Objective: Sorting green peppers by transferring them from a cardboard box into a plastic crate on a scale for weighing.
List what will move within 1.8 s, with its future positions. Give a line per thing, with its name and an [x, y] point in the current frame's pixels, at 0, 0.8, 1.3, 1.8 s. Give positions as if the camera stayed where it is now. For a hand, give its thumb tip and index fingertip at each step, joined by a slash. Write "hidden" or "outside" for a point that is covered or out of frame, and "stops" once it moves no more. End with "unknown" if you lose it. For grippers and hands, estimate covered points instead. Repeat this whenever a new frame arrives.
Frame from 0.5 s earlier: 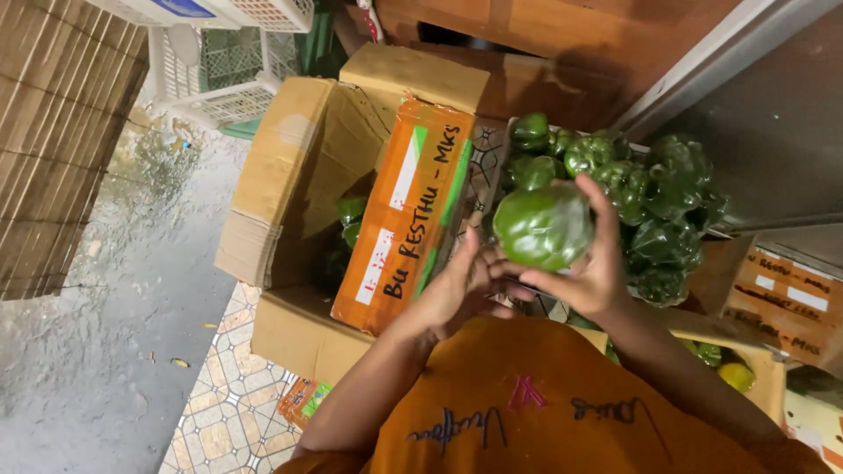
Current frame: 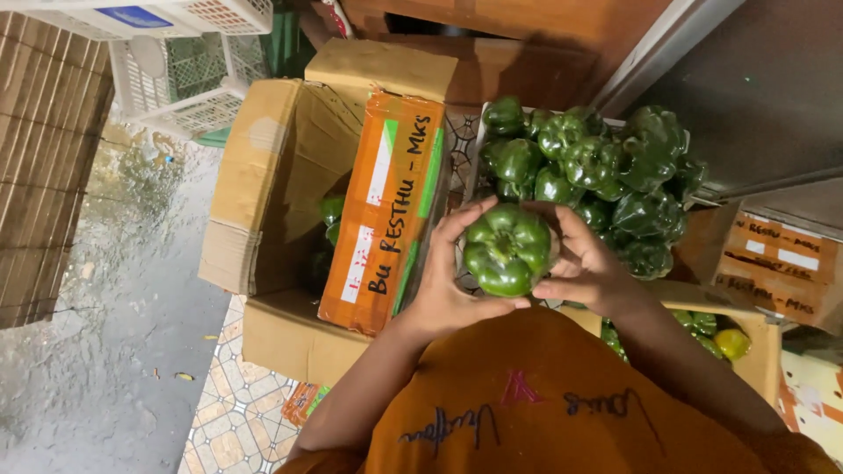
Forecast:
green bell pepper: [507, 250] [524, 257] [605, 229] [644, 250]
left hand: [528, 307]/[478, 208] [509, 292]/[478, 212] [473, 251]/[478, 222] [459, 251]/[467, 231]
right hand: [533, 293]/[526, 204] [528, 307]/[523, 211] [611, 265]/[596, 196] [614, 286]/[667, 243]

